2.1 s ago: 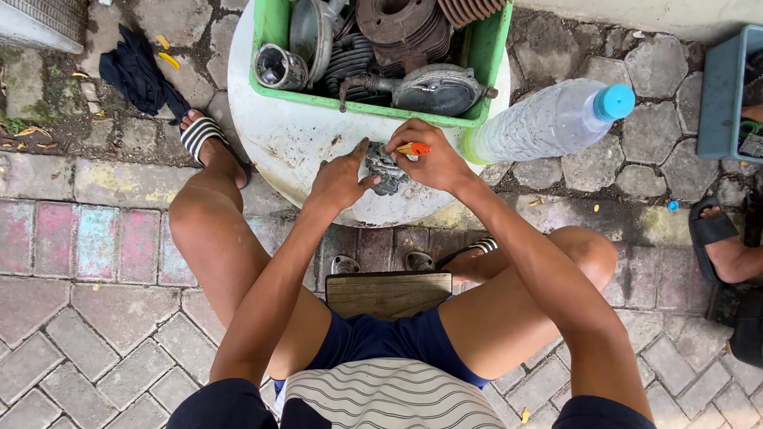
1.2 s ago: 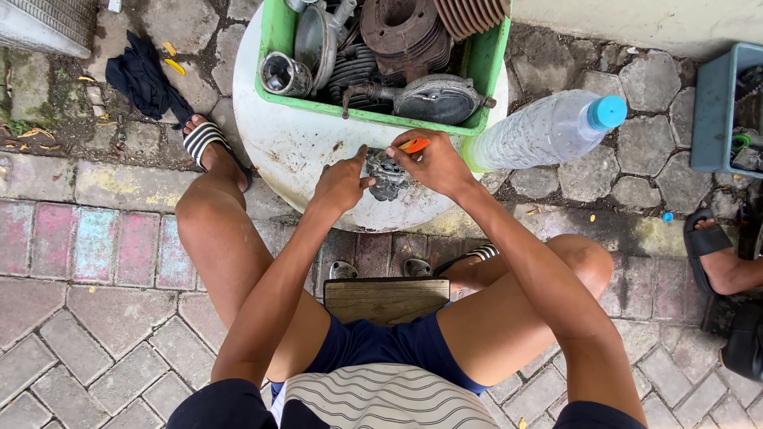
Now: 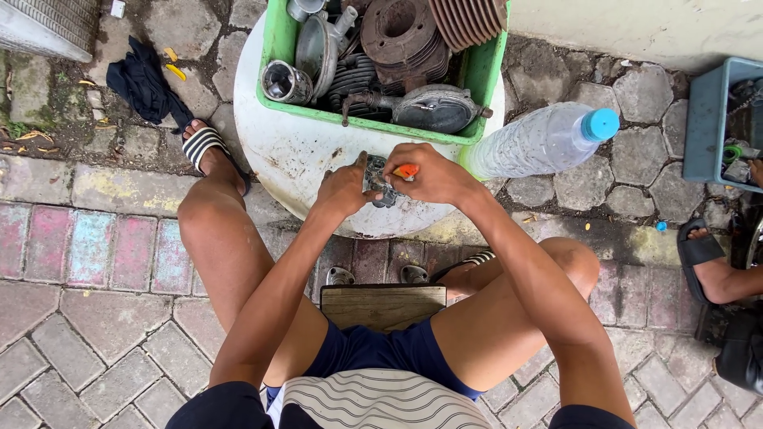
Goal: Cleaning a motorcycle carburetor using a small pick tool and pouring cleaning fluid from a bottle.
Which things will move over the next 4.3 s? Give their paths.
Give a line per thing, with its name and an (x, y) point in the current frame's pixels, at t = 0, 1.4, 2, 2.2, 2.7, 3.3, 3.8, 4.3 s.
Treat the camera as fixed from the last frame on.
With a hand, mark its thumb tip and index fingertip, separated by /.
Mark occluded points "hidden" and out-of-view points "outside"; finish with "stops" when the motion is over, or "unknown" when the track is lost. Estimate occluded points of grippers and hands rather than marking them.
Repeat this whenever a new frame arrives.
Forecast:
orange-handled pick tool: (403, 172) (411, 179) (405, 175) (405, 163) (397, 155) (405, 143) stops
right hand: (391, 182)/(387, 180) (393, 182)/(391, 179) (392, 180)/(384, 168) (391, 168)/(385, 158) (374, 155)/(378, 166) (388, 133)/(390, 158) (382, 135)/(389, 157) (382, 142)/(387, 155)

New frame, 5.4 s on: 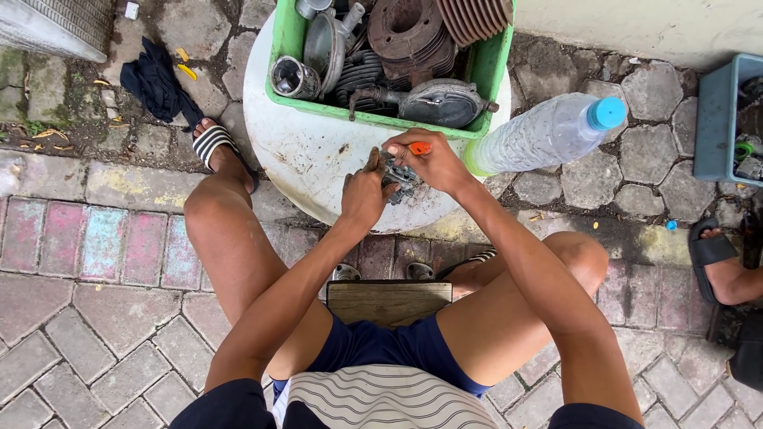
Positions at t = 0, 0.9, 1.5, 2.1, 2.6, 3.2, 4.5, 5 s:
right hand: (390, 149)/(382, 146) (396, 158)/(400, 164) (404, 156)/(403, 167) (405, 157)/(405, 171) (401, 162)/(401, 166) (403, 153)/(403, 158) (408, 162)/(410, 177) (403, 164)/(409, 179)

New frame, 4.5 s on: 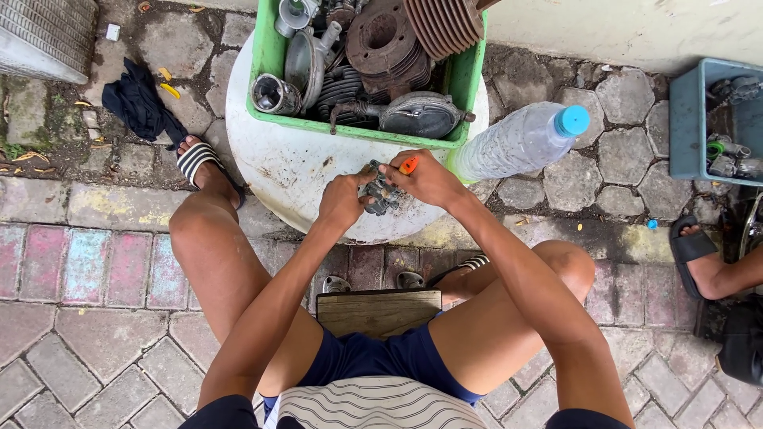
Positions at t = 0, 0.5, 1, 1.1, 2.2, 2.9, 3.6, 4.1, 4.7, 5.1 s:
right hand: (386, 172)/(389, 188) (382, 175)/(389, 189) (382, 167)/(387, 182) (377, 172)/(384, 181) (385, 178)/(392, 182) (387, 164)/(395, 182) (382, 157)/(389, 170) (381, 157)/(389, 168) (380, 155)/(384, 168) (370, 158)/(376, 170)

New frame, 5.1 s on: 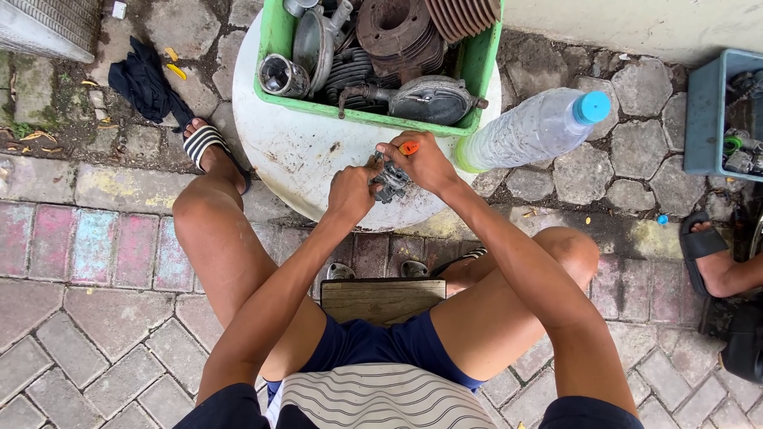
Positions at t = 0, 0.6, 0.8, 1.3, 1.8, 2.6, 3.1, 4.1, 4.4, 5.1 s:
orange-handled pick tool: (407, 149) (413, 146) (421, 151) (428, 157) (426, 154) (415, 151) (409, 156) (416, 179) (412, 178) (425, 184)
left hand: (383, 187)/(380, 173) (389, 183)/(384, 168) (400, 190)/(375, 155) (406, 193)/(389, 145) (399, 197)/(387, 150) (389, 192)/(375, 164) (385, 196)/(376, 171) (379, 187)/(381, 154) (387, 193)/(398, 155) (386, 193)/(399, 164)
right hand: (379, 145)/(384, 157) (389, 147)/(399, 161) (394, 147)/(403, 159) (408, 160)/(411, 178) (408, 149)/(413, 167) (386, 151)/(392, 171) (389, 160)/(399, 183) (388, 173)/(398, 193) (390, 179)/(401, 192) (403, 179)/(419, 194)

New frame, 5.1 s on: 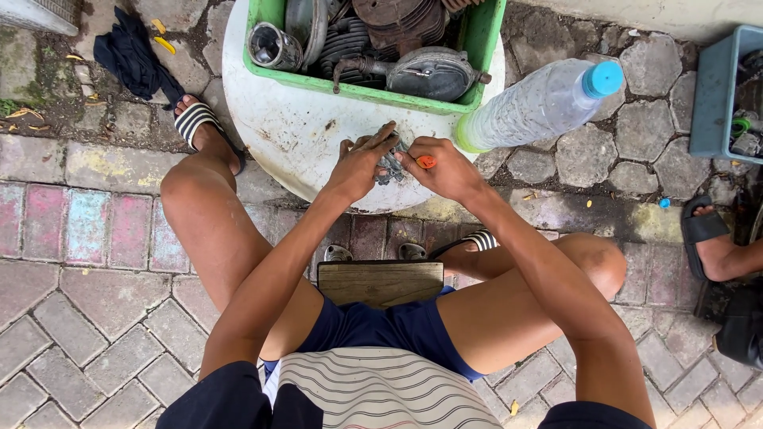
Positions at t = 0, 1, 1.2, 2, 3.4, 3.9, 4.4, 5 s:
small grey metal carburetor: (391, 162) (396, 157) (396, 158) (387, 158) (379, 161) (378, 154) (382, 159) (387, 160)
orange-handled pick tool: (423, 162) (455, 173) (450, 170) (450, 151) (403, 117) (413, 141) (421, 153) (412, 159)
left hand: (384, 172)/(397, 142) (388, 174)/(396, 144) (388, 176)/(395, 145) (391, 187)/(371, 144) (360, 161)/(360, 143) (380, 177)/(371, 132) (379, 175)/(376, 135) (371, 173)/(375, 138)
right hand: (401, 157)/(417, 172) (426, 163)/(419, 171) (426, 160)/(425, 167) (418, 141)/(417, 148) (377, 116)/(376, 133) (385, 150)/(388, 159) (403, 150)/(402, 154) (396, 159)/(397, 169)

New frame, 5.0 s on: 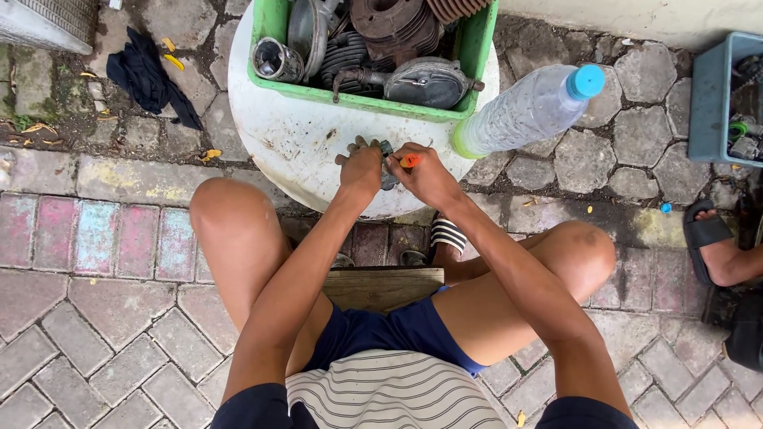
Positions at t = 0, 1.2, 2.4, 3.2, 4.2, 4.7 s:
orange-handled pick tool: (408, 161) (419, 144) (389, 140) (389, 114) (403, 120) (403, 124)
left hand: (370, 178)/(374, 145) (386, 184)/(378, 146) (368, 179)/(353, 162) (354, 173)/(349, 170) (360, 165)/(354, 167) (360, 166)/(353, 166)
right hand: (392, 161)/(393, 171) (398, 132)/(405, 148) (375, 147)/(374, 141) (371, 128)/(377, 125) (381, 130)/(385, 126) (383, 137)/(385, 131)

